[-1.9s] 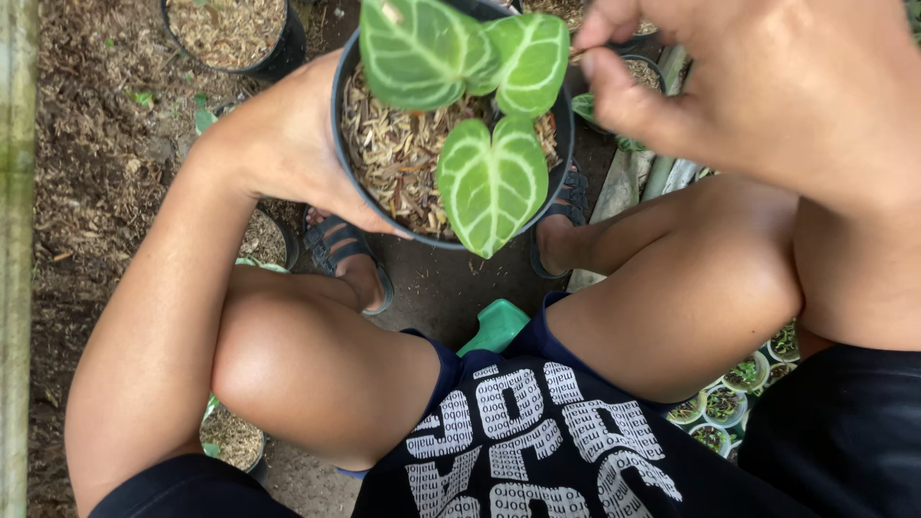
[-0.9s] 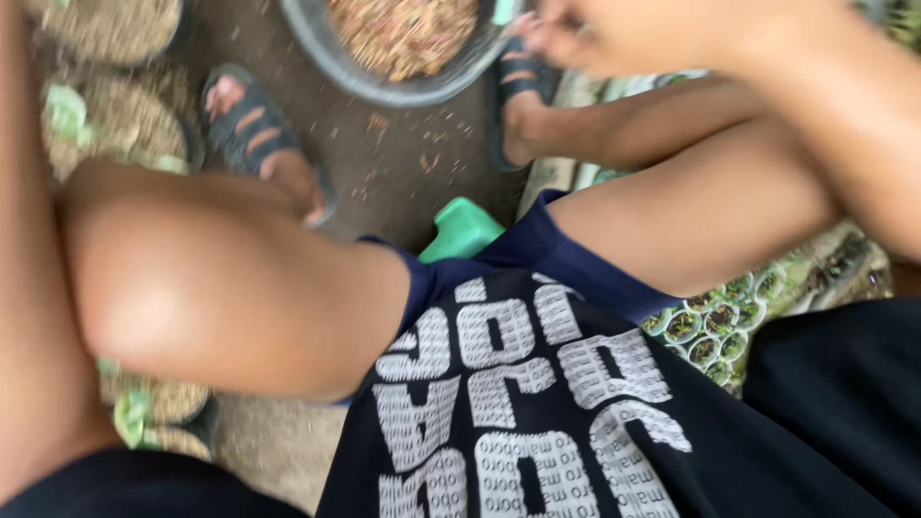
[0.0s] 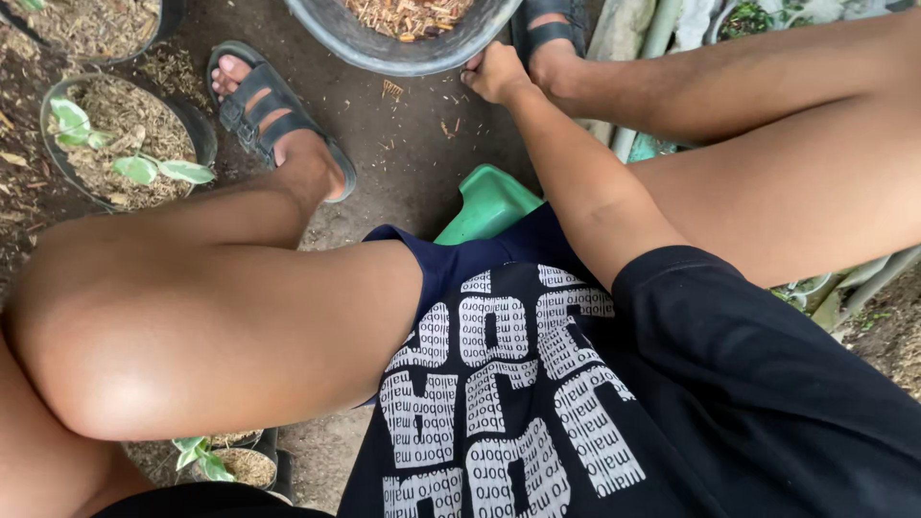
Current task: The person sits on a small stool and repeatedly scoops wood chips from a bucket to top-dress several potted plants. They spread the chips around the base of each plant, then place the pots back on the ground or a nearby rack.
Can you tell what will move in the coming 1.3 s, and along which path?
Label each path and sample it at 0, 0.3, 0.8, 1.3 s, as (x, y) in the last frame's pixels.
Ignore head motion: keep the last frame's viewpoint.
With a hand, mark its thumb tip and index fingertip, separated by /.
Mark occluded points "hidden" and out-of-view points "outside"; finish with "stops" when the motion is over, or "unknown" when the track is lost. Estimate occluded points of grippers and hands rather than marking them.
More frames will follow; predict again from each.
left hand: (335, 281)/(298, 142) (317, 277)/(266, 136) (292, 237)/(208, 74) unknown
right hand: (454, 74)/(463, 64) (451, 62)/(456, 47) (385, 97)/(385, 90) (372, 84)/(373, 78)

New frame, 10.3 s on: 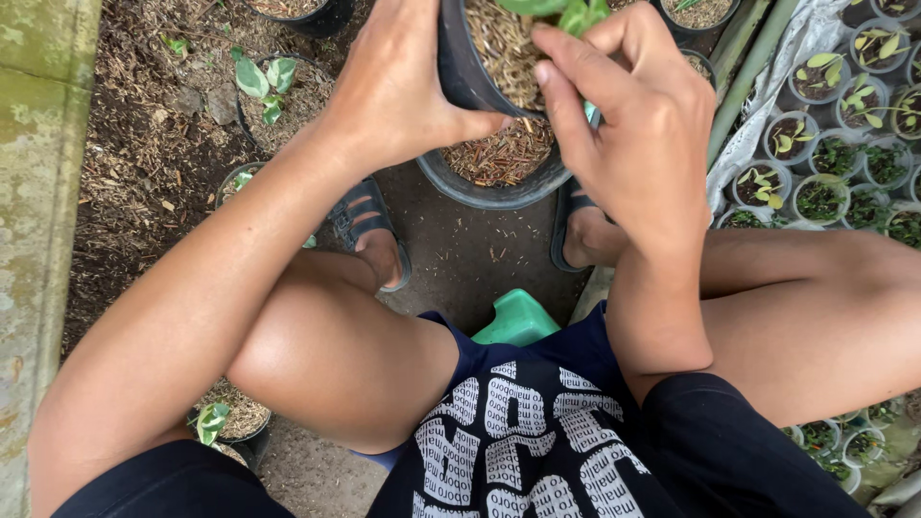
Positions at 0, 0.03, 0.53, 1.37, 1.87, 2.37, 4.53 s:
right hand: (555, 81)/(549, 45) (549, 80)/(549, 48) (563, 70)/(566, 49) (529, 86)/(529, 57) (563, 89)/(564, 81) (581, 90)/(571, 64) (620, 106)/(613, 78)

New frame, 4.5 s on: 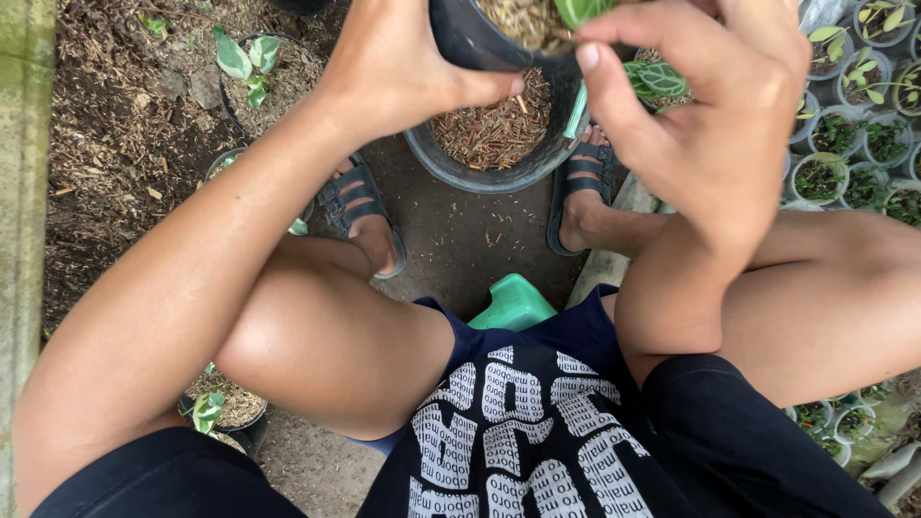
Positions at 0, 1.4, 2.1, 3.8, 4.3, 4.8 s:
black pot with three bright green heart-shaped leaves: (515, 14) outside outside hidden hidden (740, 91)
left hand: (504, 85)/(462, 11) (501, 108)/outside (540, 82)/outside (367, 20)/outside (387, 44)/outside (353, 76)/(361, 17)
right hand: (615, 78)/(607, 47) (699, 30)/outside outside unknown

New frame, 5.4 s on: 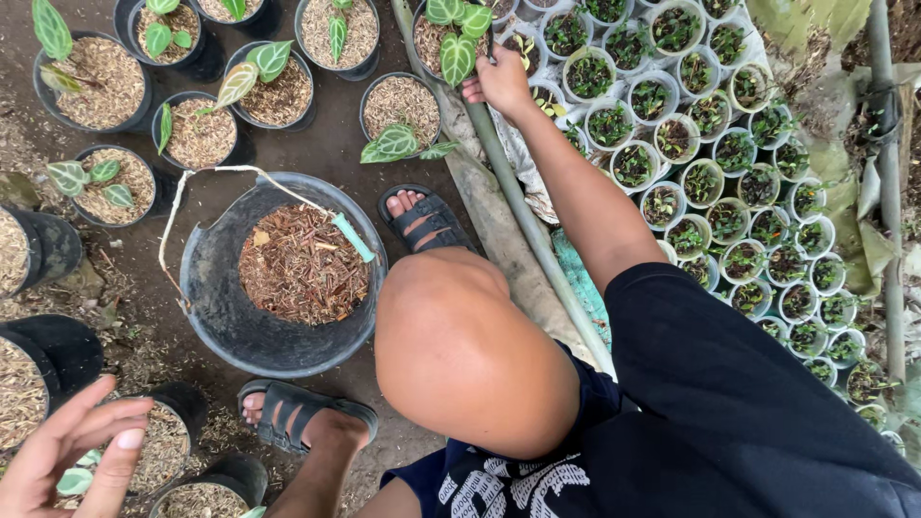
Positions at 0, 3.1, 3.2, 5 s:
black pot with three bright green heart-shaped leaves: (452, 39) (430, 67) (428, 68) hidden
left hand: (133, 428)/(102, 384) (144, 424)/(116, 375) (148, 421)/(118, 374) outside
right hand: (473, 49)/(464, 42) (440, 31)/(441, 55) (440, 34)/(441, 60) (287, 198)/(243, 191)

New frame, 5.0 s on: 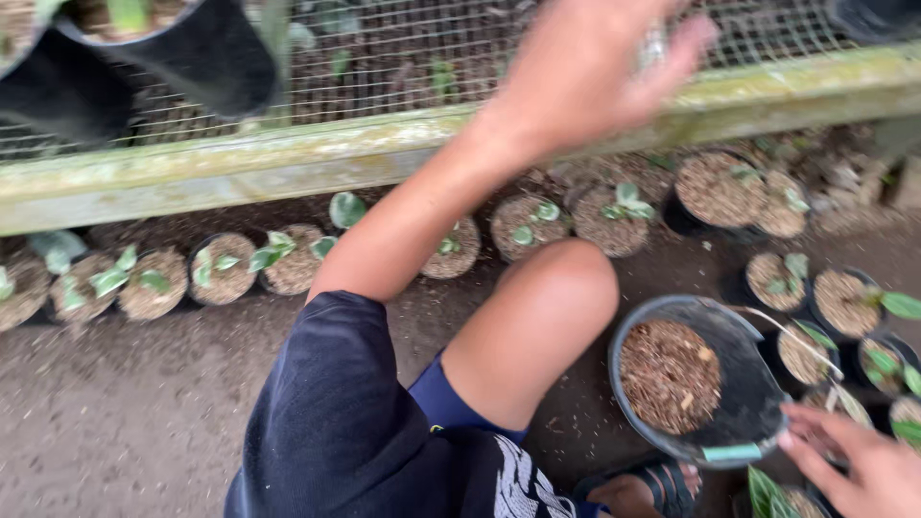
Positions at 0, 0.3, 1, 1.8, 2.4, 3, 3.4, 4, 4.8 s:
black pot with two dark green veined leaves: hidden (214, 58) (597, 18) outside (865, 402) (800, 369) (797, 368) (806, 377) (798, 381)
left hand: (672, 39)/(657, 25) (392, 2)/(373, 7) (600, 12)/(593, 8) (909, 396)/outside (787, 340)/(803, 347) (734, 309)/(741, 309) (723, 306)/(738, 309) (733, 312)/(751, 318) (726, 322)/(752, 323)
right hand: (792, 437)/(799, 403) (775, 412)/(783, 376) (899, 478)/outside outside outside outside unknown

